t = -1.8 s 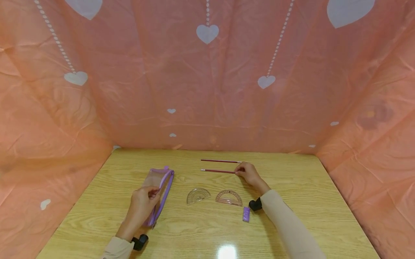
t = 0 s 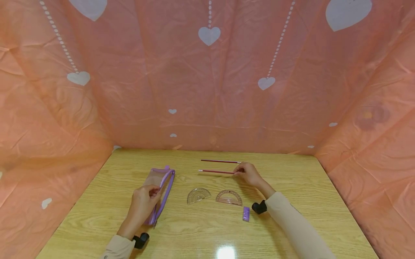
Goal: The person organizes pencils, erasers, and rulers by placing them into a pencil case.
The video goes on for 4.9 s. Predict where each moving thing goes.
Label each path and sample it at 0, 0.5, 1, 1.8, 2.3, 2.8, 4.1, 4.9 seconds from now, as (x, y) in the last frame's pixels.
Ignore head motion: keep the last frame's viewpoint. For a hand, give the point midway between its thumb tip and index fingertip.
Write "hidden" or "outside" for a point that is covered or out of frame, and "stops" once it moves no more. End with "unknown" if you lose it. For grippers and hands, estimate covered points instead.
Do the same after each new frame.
red pencil with white eraser: (218, 172) (214, 173) (210, 175) (203, 178) (199, 179) (195, 178) (187, 177) (182, 178)
right hand: (232, 173) (228, 174) (225, 176) (218, 179) (214, 180) (209, 180) (200, 181) (195, 182)

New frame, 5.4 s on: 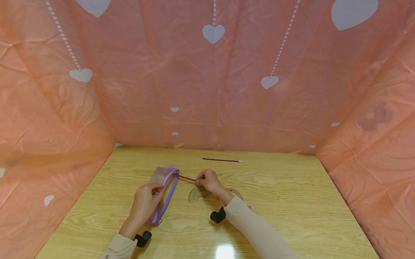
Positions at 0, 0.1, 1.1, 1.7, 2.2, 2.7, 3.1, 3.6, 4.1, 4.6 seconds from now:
red pencil with white eraser: (180, 177) (180, 176) (175, 177) (174, 177) (173, 177) (172, 177) (171, 177) (170, 179) (169, 180) (167, 181)
right hand: (194, 182) (193, 182) (188, 183) (185, 184) (183, 185) (181, 186) (180, 188) (179, 191) (178, 192) (175, 195)

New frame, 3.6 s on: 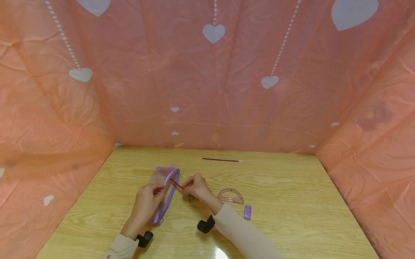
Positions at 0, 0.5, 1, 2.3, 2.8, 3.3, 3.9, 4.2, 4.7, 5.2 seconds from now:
red pencil with white eraser: (171, 179) (169, 180) (167, 181) (163, 185) (162, 186) (161, 188) hidden hidden hidden hidden
right hand: (180, 191) (178, 192) (175, 194) (167, 200) (164, 202) (162, 202) (162, 201) (164, 201) (167, 197) (175, 192)

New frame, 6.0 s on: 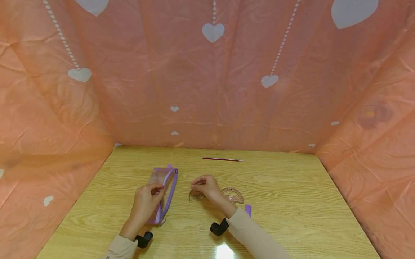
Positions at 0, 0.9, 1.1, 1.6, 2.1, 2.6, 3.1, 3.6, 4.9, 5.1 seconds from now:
right hand: (189, 186) (199, 181) (202, 180) (207, 179) (213, 177) (219, 176) (224, 173) (228, 170) (234, 163) (234, 162)

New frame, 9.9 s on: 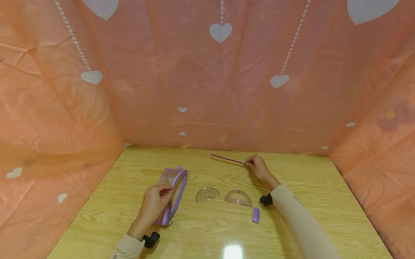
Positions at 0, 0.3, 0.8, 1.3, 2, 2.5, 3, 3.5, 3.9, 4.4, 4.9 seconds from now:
dark red pencil with white eraser: (230, 160) (230, 159) (230, 161) (229, 164) (233, 170) (234, 173) (234, 176) (231, 178) (226, 181) (219, 184) (214, 185)
right hand: (244, 163) (244, 163) (245, 165) (245, 168) (249, 174) (251, 177) (250, 181) (248, 182) (243, 184) (237, 186) (231, 187)

